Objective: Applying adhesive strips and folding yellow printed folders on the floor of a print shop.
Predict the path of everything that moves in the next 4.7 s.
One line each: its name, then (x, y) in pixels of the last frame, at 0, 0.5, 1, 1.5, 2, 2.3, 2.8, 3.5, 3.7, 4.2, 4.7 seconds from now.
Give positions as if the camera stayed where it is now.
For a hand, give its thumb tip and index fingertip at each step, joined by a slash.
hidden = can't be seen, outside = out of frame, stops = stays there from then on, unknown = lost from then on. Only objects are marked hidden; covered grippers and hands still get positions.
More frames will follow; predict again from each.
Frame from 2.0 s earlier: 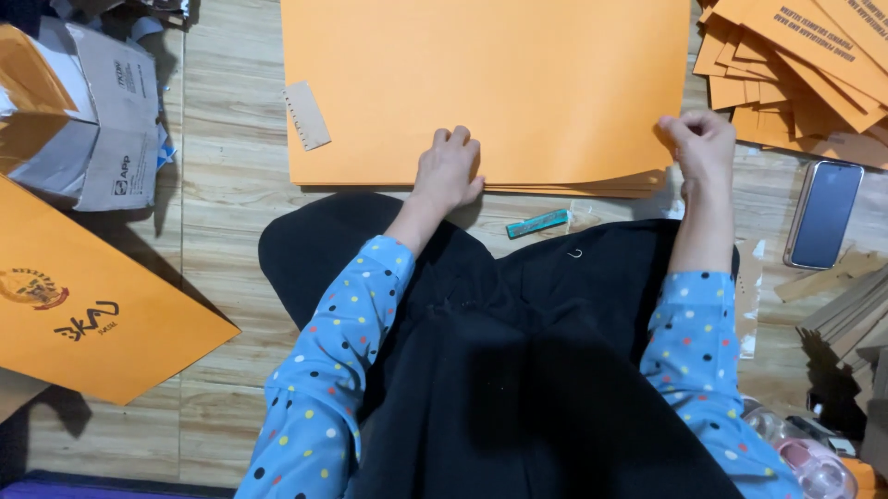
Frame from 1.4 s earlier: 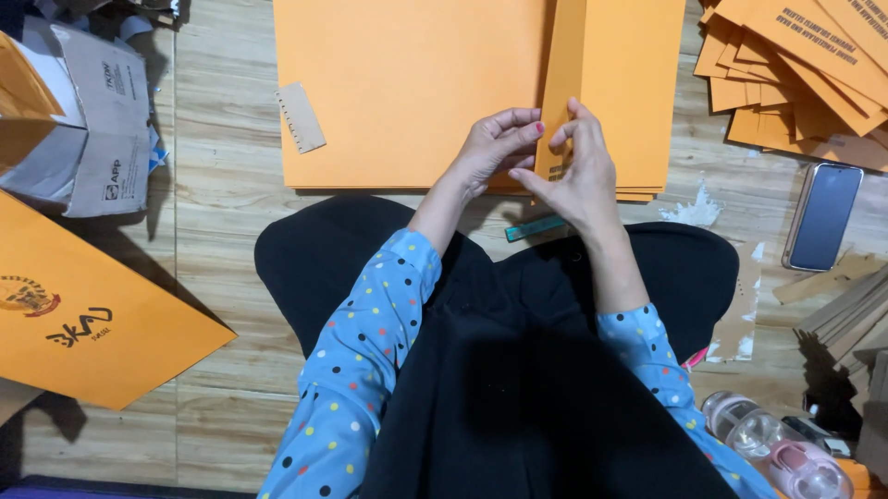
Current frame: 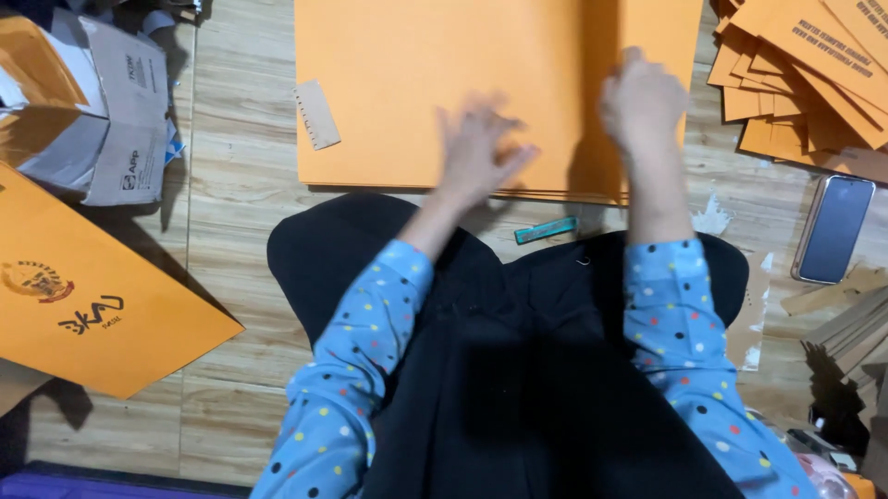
yellow printed folder sheet: (506, 76) (559, 91) (629, 54) (607, 21) (597, 82) (542, 89) (556, 87) (551, 90) (548, 91) (549, 94) (551, 101)
small brown cardboard strip: (318, 114) (318, 114) (318, 114) (318, 114) (318, 114) (318, 114) (318, 114) (301, 108) (296, 106) (366, 127) (430, 147)
left hand: (525, 147)/(515, 125) (377, 116)/(321, 93) outside (344, 39)/(328, 12) (418, 76)/(408, 53) (431, 90)/(419, 88) (471, 112)/(454, 110) (373, 118)/(336, 55) (330, 160)/(284, 91) (300, 118)/(311, 85) (432, 198)/(434, 143)
right hand: (618, 79)/(630, 75) (805, 53)/(821, 52) outside (811, 94)/(831, 75) (835, 78)/(863, 89) (604, 93)/(607, 76) (463, 132)/(484, 114) (559, 85)/(633, 31) (557, 84)/(634, 30) (559, 85)/(632, 34) (563, 89)/(635, 36)

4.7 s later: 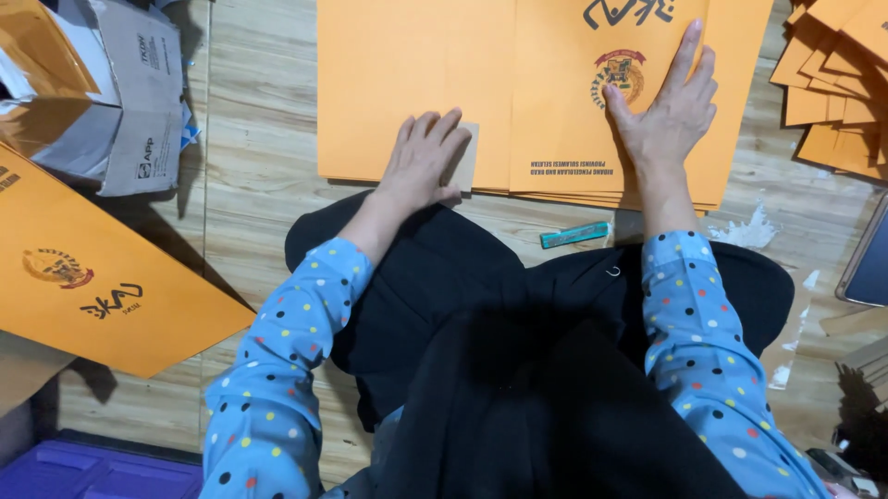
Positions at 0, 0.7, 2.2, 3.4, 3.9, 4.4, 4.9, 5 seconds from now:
yellow printed folder sheet: (594, 94) (594, 95) (566, 93) stops
left hand: (456, 194)/(462, 136) (457, 195)/(469, 131) (458, 195)/(467, 129) (456, 189)/(470, 134) (454, 191)/(471, 137) (454, 191)/(471, 137) (459, 154)/(467, 139) (467, 148)/(464, 140)
right hand: (607, 80)/(699, 26) (609, 79)/(702, 23) (572, 68)/(665, 19) stops

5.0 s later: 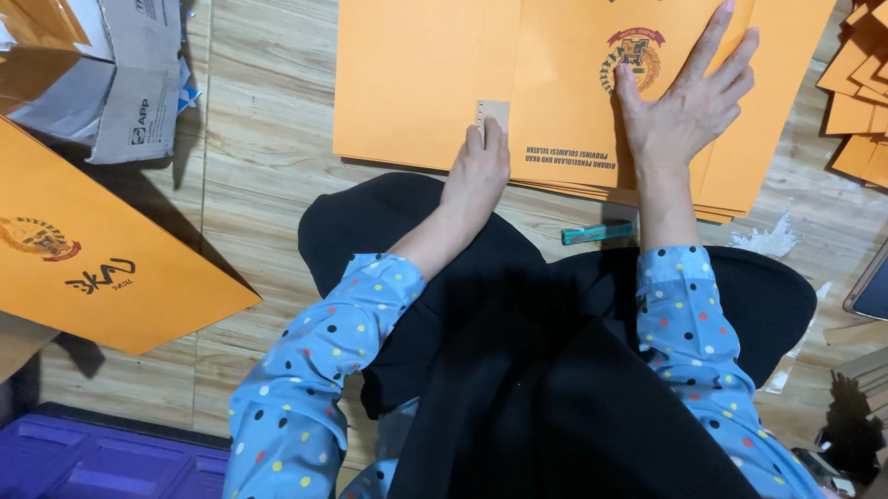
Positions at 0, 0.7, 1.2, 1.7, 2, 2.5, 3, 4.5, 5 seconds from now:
yellow printed folder sheet: (608, 89) (607, 88) (606, 88) (606, 92) (606, 95) (603, 92) (602, 86) (621, 75) (618, 54)
left hand: (497, 138)/(494, 129) (475, 158)/(494, 131) (480, 155)/(496, 133) (493, 173)/(497, 134) (494, 175)/(496, 134) (494, 175)/(496, 134) (491, 162)/(499, 133) (563, 128)/(636, 73) (566, 124)/(638, 72)
right hand: (621, 58)/(731, 12) (619, 57)/(729, 12) (617, 58)/(729, 14) (617, 61)/(723, 18) (617, 62)/(723, 18) (609, 65)/(710, 22) (614, 66)/(701, 25) (701, 120)/(828, 85) outside

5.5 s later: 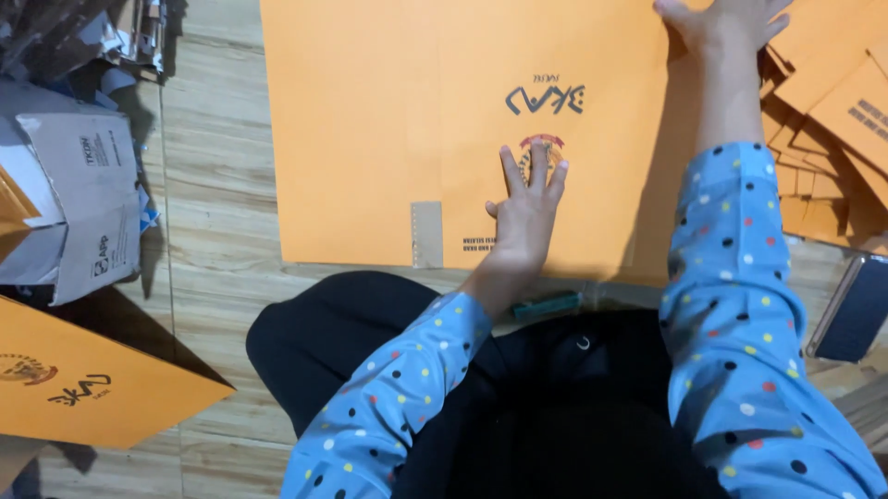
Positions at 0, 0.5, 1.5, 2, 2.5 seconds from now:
yellow printed folder sheet: (544, 133) (548, 162) (449, 145) (448, 138) (450, 130)
small teal cutter: (547, 305) (547, 305) (528, 263) (577, 109) hidden
left hand: (523, 209)/(561, 170) (510, 221)/(563, 163) (488, 257)/(518, 184) (487, 252)/(512, 172) (484, 248)/(511, 169)

